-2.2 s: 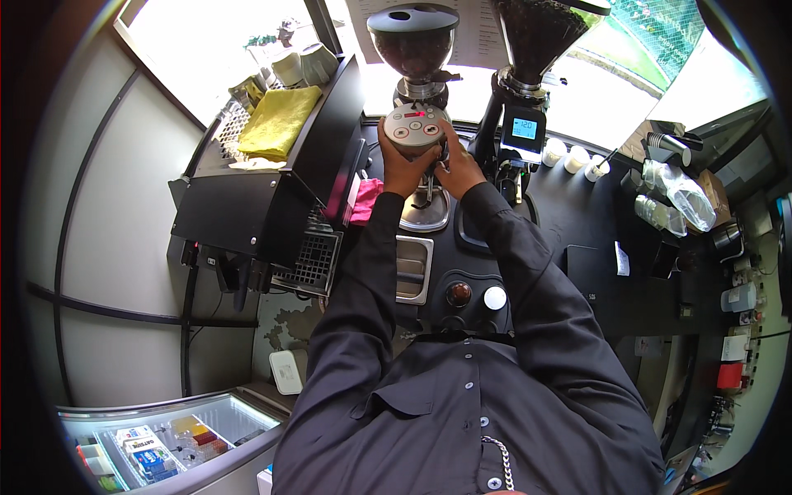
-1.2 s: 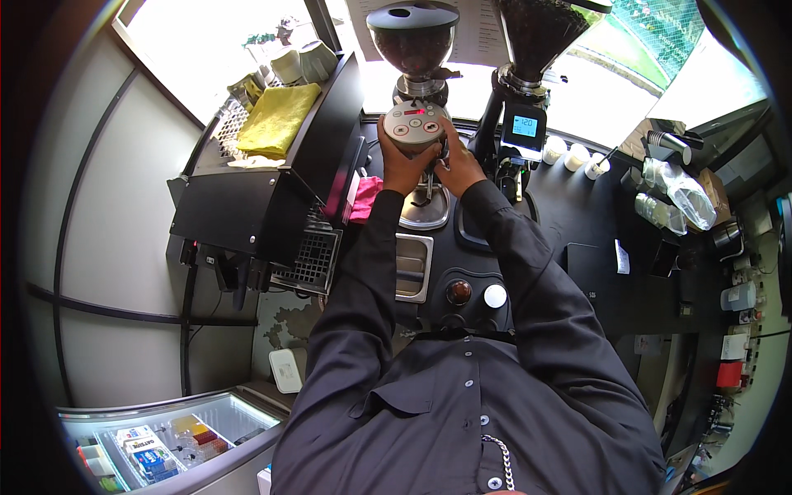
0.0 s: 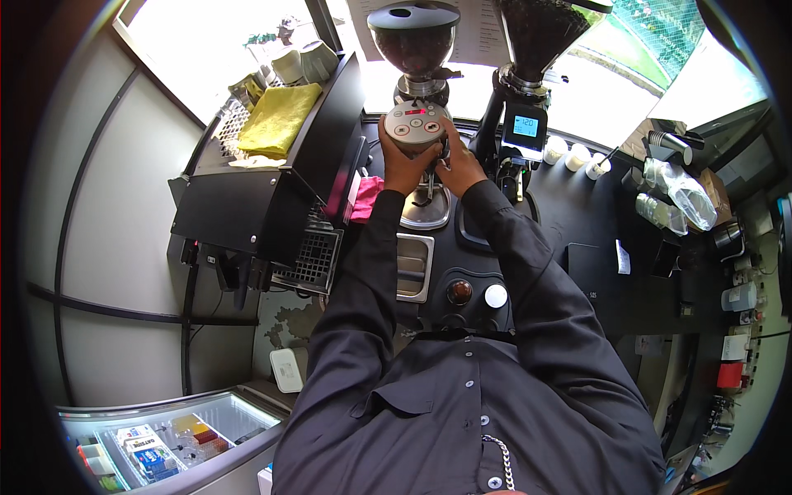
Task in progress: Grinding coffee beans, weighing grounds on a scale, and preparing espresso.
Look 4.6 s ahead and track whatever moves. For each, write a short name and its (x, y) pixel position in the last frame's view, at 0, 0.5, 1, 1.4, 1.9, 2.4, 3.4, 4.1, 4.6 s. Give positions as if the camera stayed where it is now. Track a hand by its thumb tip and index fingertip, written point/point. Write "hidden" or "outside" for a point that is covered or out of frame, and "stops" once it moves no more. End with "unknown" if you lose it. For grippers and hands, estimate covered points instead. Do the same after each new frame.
small steel dosing cup: hidden hidden hidden (428, 175) (405, 225) (487, 277) (599, 264) stops
right hand: (438, 162)/(445, 116) (441, 162)/(446, 115) (432, 176)/(455, 141) (411, 181)/(431, 165) (409, 242)/(418, 210) (480, 300)/(494, 262) (585, 278)/(594, 257) (616, 296)/(617, 276) (588, 288)/(602, 255)

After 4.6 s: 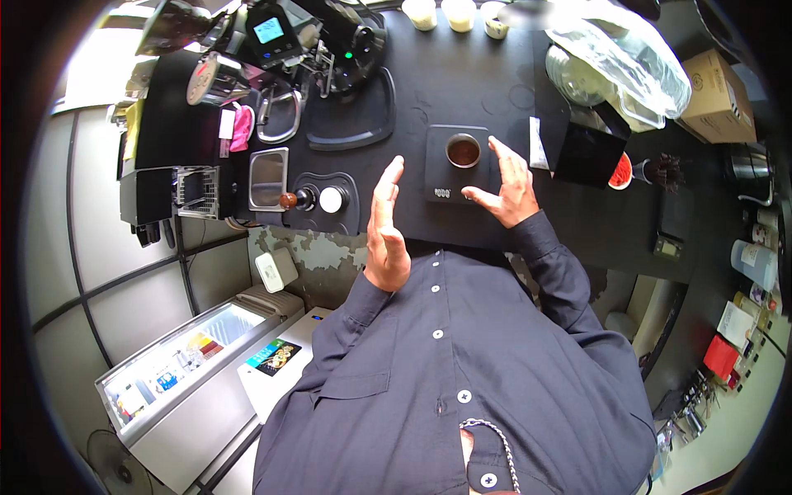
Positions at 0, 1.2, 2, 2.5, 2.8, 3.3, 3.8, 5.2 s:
small steel dosing cup: (463, 152) (273, 105) (285, 97) (248, 97) stops
left hand: (380, 248)/(395, 160) (269, 115)/(255, 105) (292, 96)/(273, 86) (269, 105)/(227, 92) (248, 102)/(206, 87) (240, 92)/(208, 82) (234, 88)/(201, 77) (372, 226)/(383, 239)
right hand: (470, 185)/(495, 139) (288, 172)/(285, 128) (245, 101)/(229, 67) (252, 103)/(230, 67) (260, 98)/(228, 68) (263, 100)/(229, 67) (264, 103)/(234, 64) (442, 242)/(444, 245)

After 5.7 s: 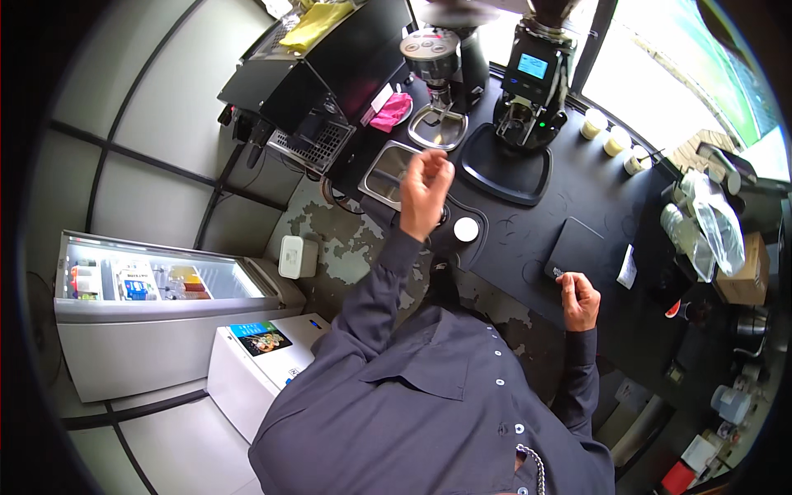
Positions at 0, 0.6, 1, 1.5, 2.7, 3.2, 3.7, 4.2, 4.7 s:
small steel dosing cup: (439, 94) (443, 114) (445, 117) (459, 152) (584, 248) (584, 248) (584, 248) (486, 178) (443, 115)
left hand: (451, 168)/(445, 158) (460, 121)/(447, 103) (460, 117)/(451, 101) (462, 160)/(459, 130) (501, 233)/(513, 219) (525, 237)/(526, 204) (536, 241)/(536, 211) (485, 190)/(476, 149) (448, 120)/(437, 104)
right hand: (564, 276)/(559, 281) (444, 102)/(460, 66) (446, 106)/(469, 68) (463, 184)/(486, 151) (571, 266)/(608, 244) (603, 287)/(619, 267) (566, 255)/(596, 237) (474, 189)/(505, 154) (441, 85)/(454, 56)

